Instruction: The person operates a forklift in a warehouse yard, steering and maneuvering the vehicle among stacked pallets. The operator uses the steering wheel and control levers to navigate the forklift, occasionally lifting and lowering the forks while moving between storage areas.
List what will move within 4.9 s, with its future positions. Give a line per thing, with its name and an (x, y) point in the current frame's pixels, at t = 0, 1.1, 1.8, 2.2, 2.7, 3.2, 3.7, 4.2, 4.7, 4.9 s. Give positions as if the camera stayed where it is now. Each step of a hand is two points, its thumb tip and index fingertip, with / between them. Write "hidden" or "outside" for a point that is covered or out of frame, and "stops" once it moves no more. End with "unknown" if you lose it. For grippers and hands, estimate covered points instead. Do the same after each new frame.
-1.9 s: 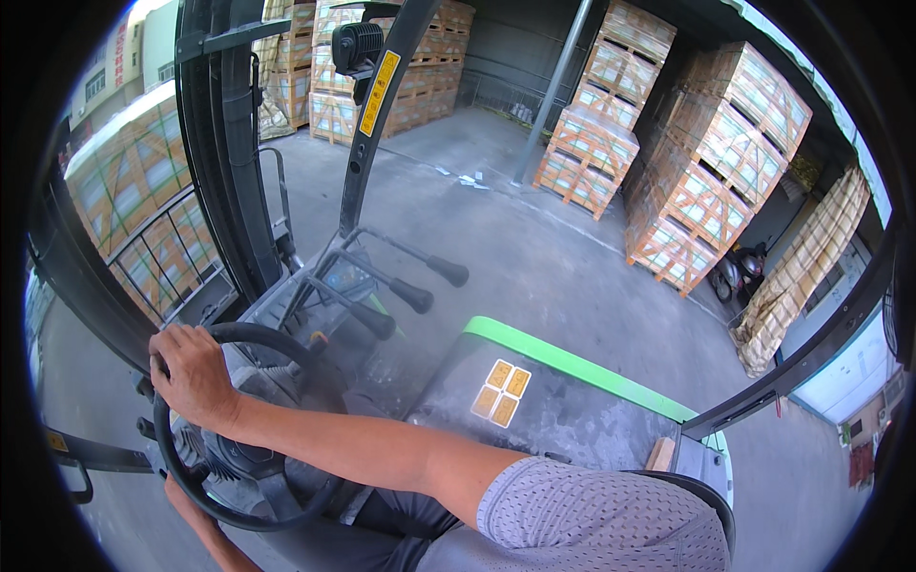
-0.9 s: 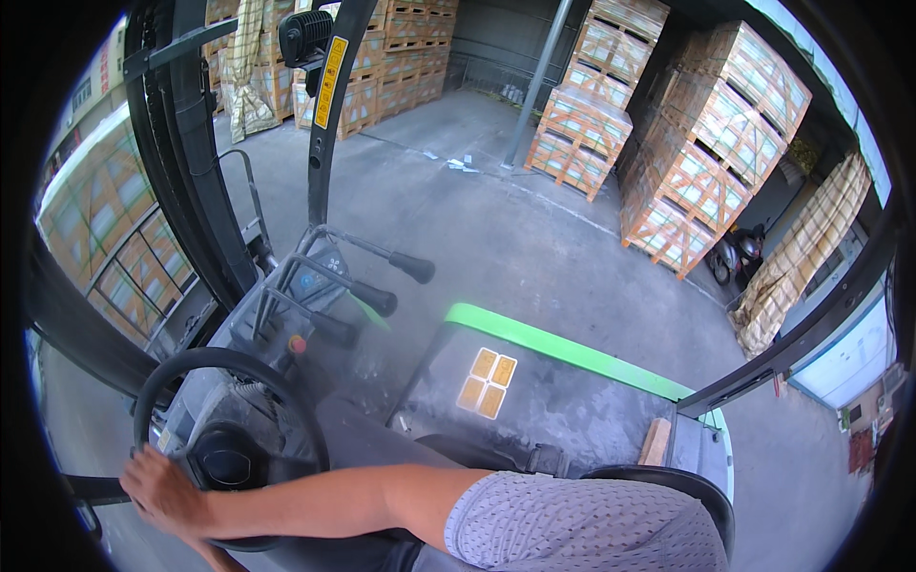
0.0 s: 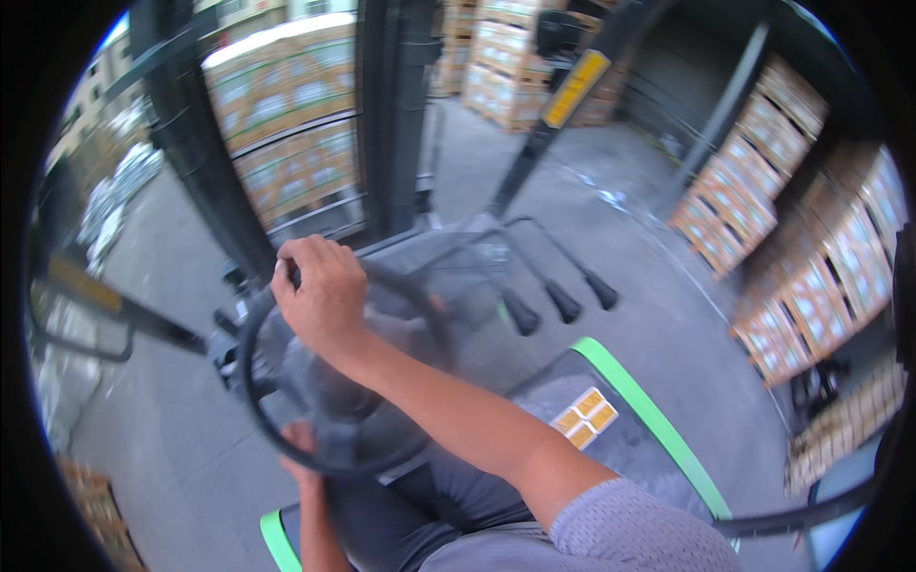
black steering wheel with knob: (345, 375) (304, 330) (300, 340) (311, 325) (314, 310) (313, 294) (309, 278) (307, 274) (305, 258) (304, 249)
left hand: (294, 421)/(298, 430) (279, 396)/(274, 400) (280, 401)/(272, 406) (315, 405)/(310, 405) (395, 437)/(389, 436) (393, 423)/(387, 423) (389, 411)/(385, 410) (391, 404)/(390, 399) (392, 387)/(392, 370) (388, 380)/(389, 365)
right hand: (281, 266)/(289, 262) (344, 267)/(350, 263) (192, 373)/(194, 366) (327, 412)/(330, 403) (375, 309)/(379, 302) (369, 301)/(374, 293) (366, 284)/(369, 277) (356, 304)/(360, 297) (333, 310)/(337, 302) (330, 300)/(334, 292)

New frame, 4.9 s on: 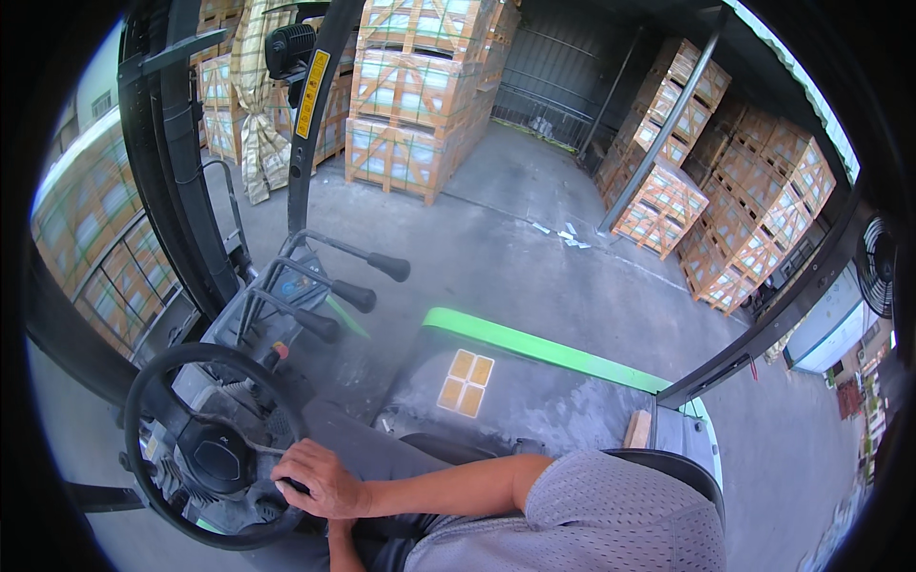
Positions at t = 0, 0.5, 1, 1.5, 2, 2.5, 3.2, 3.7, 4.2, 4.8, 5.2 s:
black steering wheel with knob: (218, 449) (191, 429) (245, 445) (286, 413) (251, 420) (154, 418) (199, 435) (229, 390) (217, 377) (211, 356) (207, 342)
left hand: (361, 485)/(348, 469) (339, 467)/(330, 454) (379, 476)/(370, 469) (401, 460)/(397, 462) (386, 473)/(380, 468) (313, 496)/(306, 479) (365, 493)/(352, 474) (386, 457)/(368, 439) (380, 451)/(362, 433) (368, 437)/(355, 428) (360, 425)/(348, 420)
right hand: (283, 481)/(282, 474) (247, 460)/(248, 453) (318, 481)/(314, 474) (359, 454)/(355, 444) (319, 460)/(316, 451) (207, 465)/(203, 453) (264, 471)/(257, 463) (296, 420)/(288, 412) (282, 407)/(274, 394) (269, 380)/(264, 371) (264, 365)/(258, 354)

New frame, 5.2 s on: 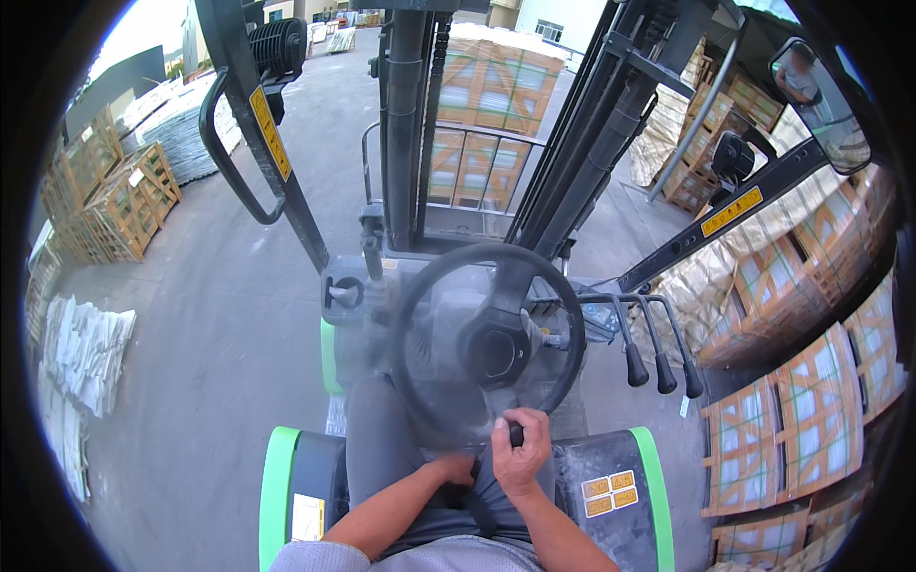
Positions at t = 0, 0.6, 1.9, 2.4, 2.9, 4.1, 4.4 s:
black steering wheel with knob: (491, 347) (501, 347) (475, 330) (495, 325) (493, 398) (452, 329) (463, 341)
left hand: (472, 483)/(471, 467) (472, 483)/(470, 468) (465, 465)/(468, 450) (467, 456)/(465, 440) (474, 515)/(473, 493) (450, 458)/(446, 446) (450, 465)/(447, 454)
right hand: (501, 423)/(510, 415) (507, 425)/(514, 418) (420, 398)/(422, 391) (534, 359)/(539, 353) (603, 433)/(609, 432) (507, 363)/(512, 358) (455, 402)/(460, 396)

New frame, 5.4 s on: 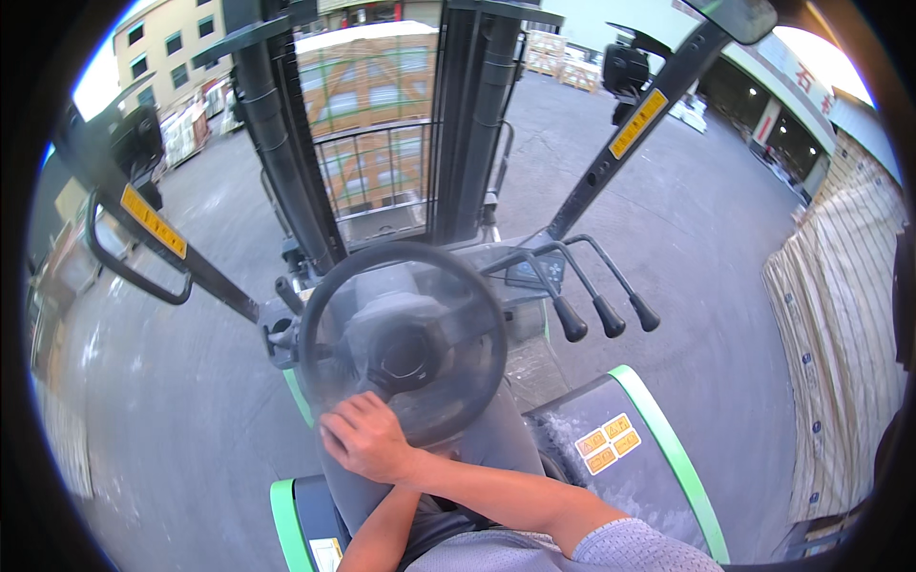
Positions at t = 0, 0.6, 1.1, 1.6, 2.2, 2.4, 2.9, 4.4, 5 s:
black steering wheel with knob: (402, 347) (391, 349) (397, 361) (397, 366) (404, 354) (404, 354) (404, 354) (395, 349) (391, 355)
left hand: (430, 448)/(428, 445) (404, 437)/(395, 431) (411, 444)/(399, 434) (440, 462)/(438, 457) (446, 462)/(443, 461) (442, 465)/(440, 465) (444, 460)/(446, 459) (451, 450)/(444, 444) (445, 458)/(439, 461)
right hand: (329, 427)/(327, 420) (283, 391)/(282, 384) (278, 409)/(277, 405) (273, 419)/(270, 415) (272, 513)/(263, 498) outside (306, 567)/(299, 547) (295, 301)/(302, 297) (468, 308)/(474, 302)

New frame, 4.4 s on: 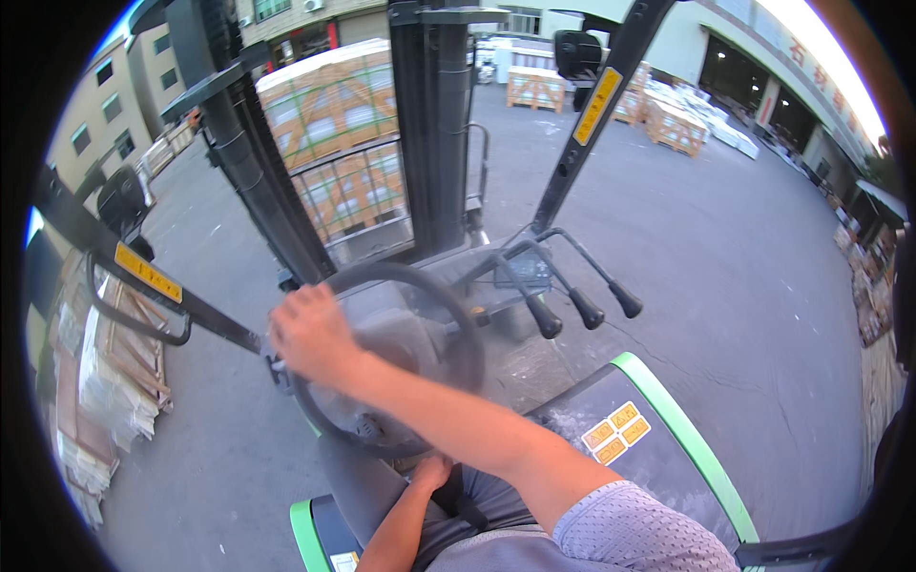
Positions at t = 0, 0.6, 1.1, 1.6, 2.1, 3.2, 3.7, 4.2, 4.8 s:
black steering wheel with knob: (384, 362) (382, 368) (392, 365) (390, 371) (391, 371) (405, 351) (391, 354) (383, 383) (392, 399)
left hand: (452, 455)/(447, 450) (447, 463)/(443, 466) (452, 457)/(451, 459) (452, 461)/(450, 462) (445, 469)/(443, 469) (455, 431)/(458, 434) (281, 369)/(306, 367) (273, 376)/(284, 387) (279, 401)/(296, 411)
right hand: (278, 327)/(282, 323) (431, 321)/(435, 316) (426, 427)/(427, 421) (425, 431)/(426, 425) (413, 432)/(414, 427) (341, 420)/(348, 418) (393, 441)/(402, 435) (406, 399)/(407, 395) (276, 352)/(284, 345)

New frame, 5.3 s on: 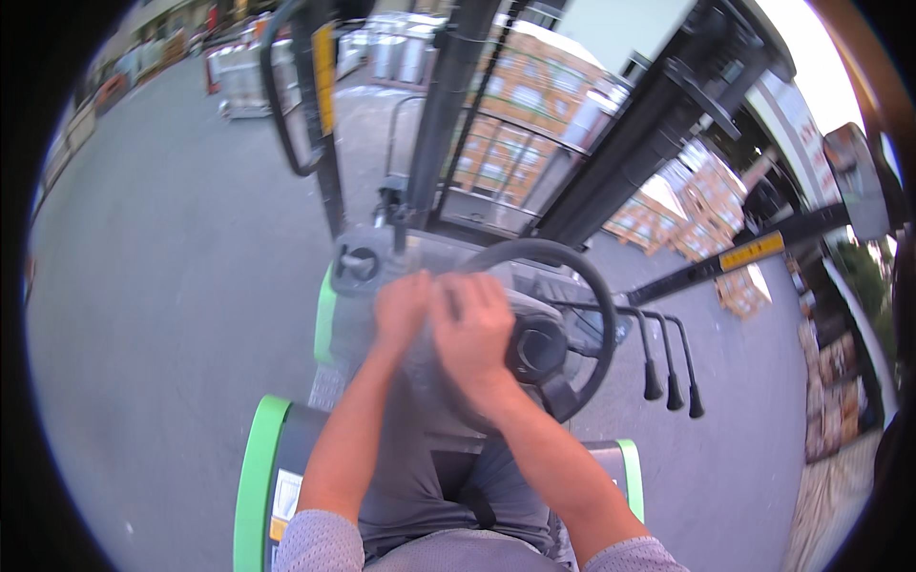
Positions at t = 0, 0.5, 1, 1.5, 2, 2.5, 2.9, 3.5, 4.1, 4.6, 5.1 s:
black-handled control lever: (651, 380) (651, 380) (651, 380) (651, 380) (651, 380) (651, 380) (661, 354) (671, 333) (670, 332) (672, 330) (657, 374)
left hand: (434, 276)/(431, 286) (439, 274)/(438, 290) (446, 290)/(438, 293) (442, 283)/(436, 287) (442, 294)/(435, 287) (423, 282)/(420, 296) (430, 283)/(437, 289) (422, 296)/(423, 303) (422, 294)/(426, 304) (424, 292)/(430, 302) (430, 274)/(437, 285)
right hand: (453, 287)/(460, 283) (468, 289)/(478, 278) (473, 295)/(482, 289) (476, 292)/(483, 286) (471, 295)/(479, 285) (618, 348)/(630, 336) (663, 344)/(664, 343) (674, 323)/(674, 323) (674, 323)/(673, 323) (675, 322)/(674, 322) (679, 390)/(685, 385)

